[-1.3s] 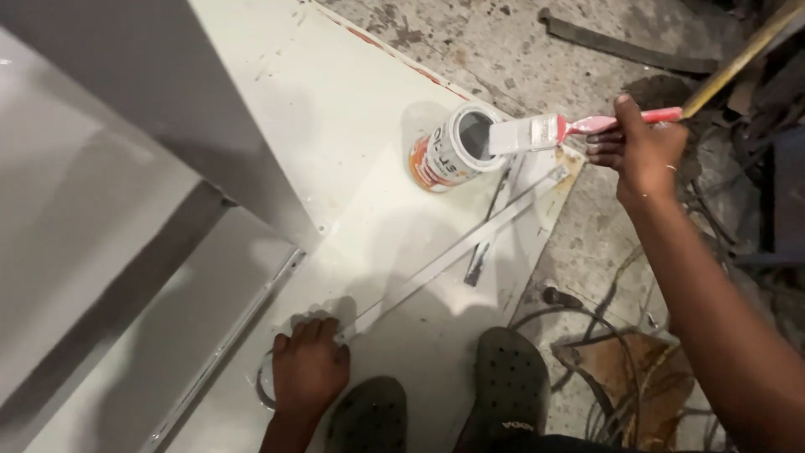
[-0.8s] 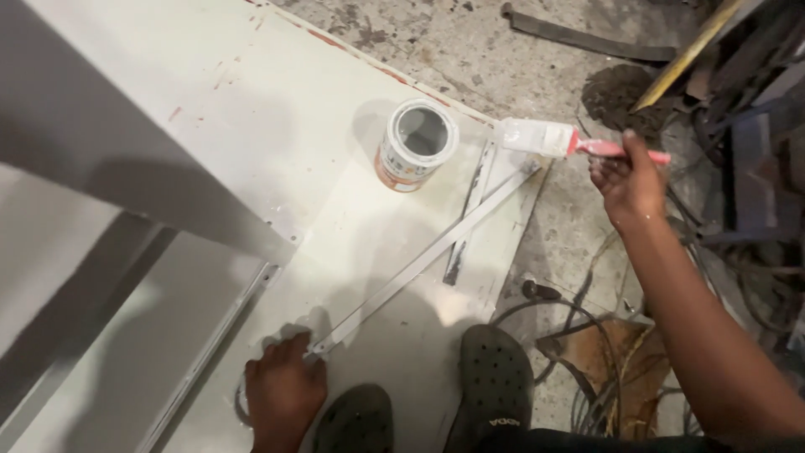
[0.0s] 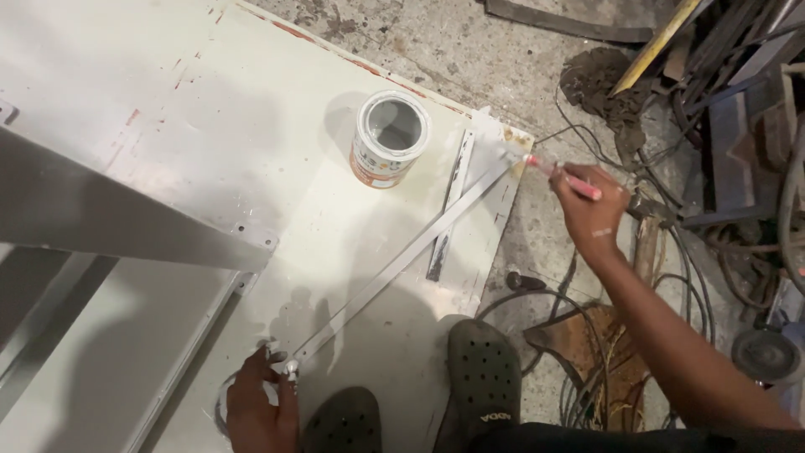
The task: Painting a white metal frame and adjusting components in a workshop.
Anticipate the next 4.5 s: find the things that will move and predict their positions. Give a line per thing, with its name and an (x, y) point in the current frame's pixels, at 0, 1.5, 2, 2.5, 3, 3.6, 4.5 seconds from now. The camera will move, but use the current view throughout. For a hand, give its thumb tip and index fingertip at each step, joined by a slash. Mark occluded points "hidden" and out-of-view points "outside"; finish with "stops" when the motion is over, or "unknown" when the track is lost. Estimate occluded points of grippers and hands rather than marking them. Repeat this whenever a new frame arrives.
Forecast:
paintbrush with red handle: (543, 166) (401, 330) (500, 232) (547, 209) (595, 197) (587, 192) (510, 193)
long white metal strip: (405, 258) (463, 213) (431, 229) (425, 241) (420, 250) (407, 259) (408, 257)
left hand: (288, 376)/(267, 347) (278, 348)/(269, 327) (329, 354)/(323, 337) (328, 361)/(324, 351) (324, 370)/(316, 333) (324, 382)/(321, 357) (301, 368)/(310, 365)
right hand: (556, 179)/(557, 175) (432, 345)/(418, 329) (531, 236)/(521, 235) (586, 216)/(578, 212) (629, 209)/(625, 207) (618, 202)/(615, 199) (528, 196)/(526, 192)

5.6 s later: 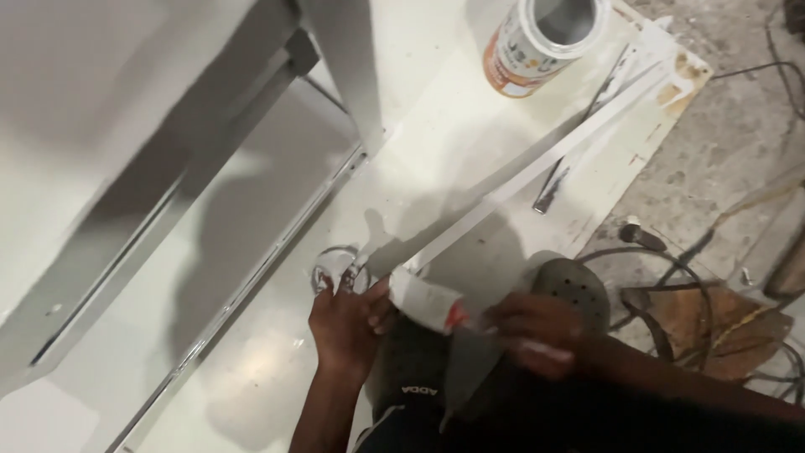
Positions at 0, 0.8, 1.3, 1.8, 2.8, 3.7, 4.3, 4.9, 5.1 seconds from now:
paintbrush with red handle: (468, 321) (565, 222) (543, 290) (505, 304) (512, 277) (468, 272) (534, 231) (563, 223) (576, 203)
left hand: (327, 279)/(369, 275) (400, 293)/(364, 257) (367, 287)/(368, 271) (362, 281)/(386, 291) (406, 294)/(382, 275) (351, 267)/(341, 244) (338, 275)/(332, 251) (338, 301)/(326, 270) (338, 294)/(327, 278)
right hand: (506, 336)/(496, 322) (581, 253)/(576, 243) (573, 292)/(568, 281) (550, 327)/(534, 307) (552, 291)/(541, 277) (499, 276)/(488, 260) (565, 232)/(556, 224) (595, 229)/(590, 219) (618, 208)/(611, 201)

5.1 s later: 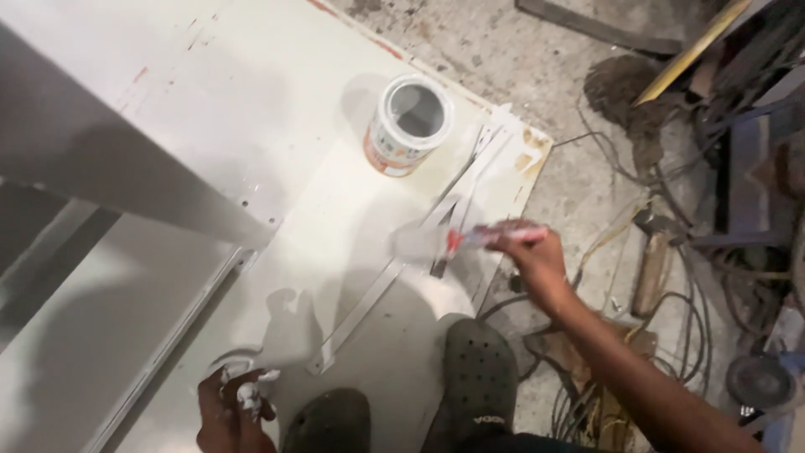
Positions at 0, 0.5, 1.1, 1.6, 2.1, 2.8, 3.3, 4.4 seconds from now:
paintbrush with red handle: (465, 240) (530, 182) (436, 242) (501, 211) (501, 219) (549, 181) (519, 197) hidden
long white metal strip: (410, 249) (410, 249) (410, 249) (397, 231) (402, 220) (407, 219) (413, 171) (487, 228)
left hand: (246, 392)/(231, 374) (239, 391)/(226, 372) (218, 399)/(210, 388) (306, 358)/(291, 331) (329, 353)/(319, 334) (331, 355)/(310, 331) (325, 316)/(316, 312) (307, 298)/(270, 286)
right hand: (501, 239)/(495, 233) (539, 209)/(541, 208) (456, 264)/(453, 265) (542, 212)/(543, 203) (540, 214)/(539, 205) (585, 184)/(581, 183) (553, 204)/(551, 200) unknown

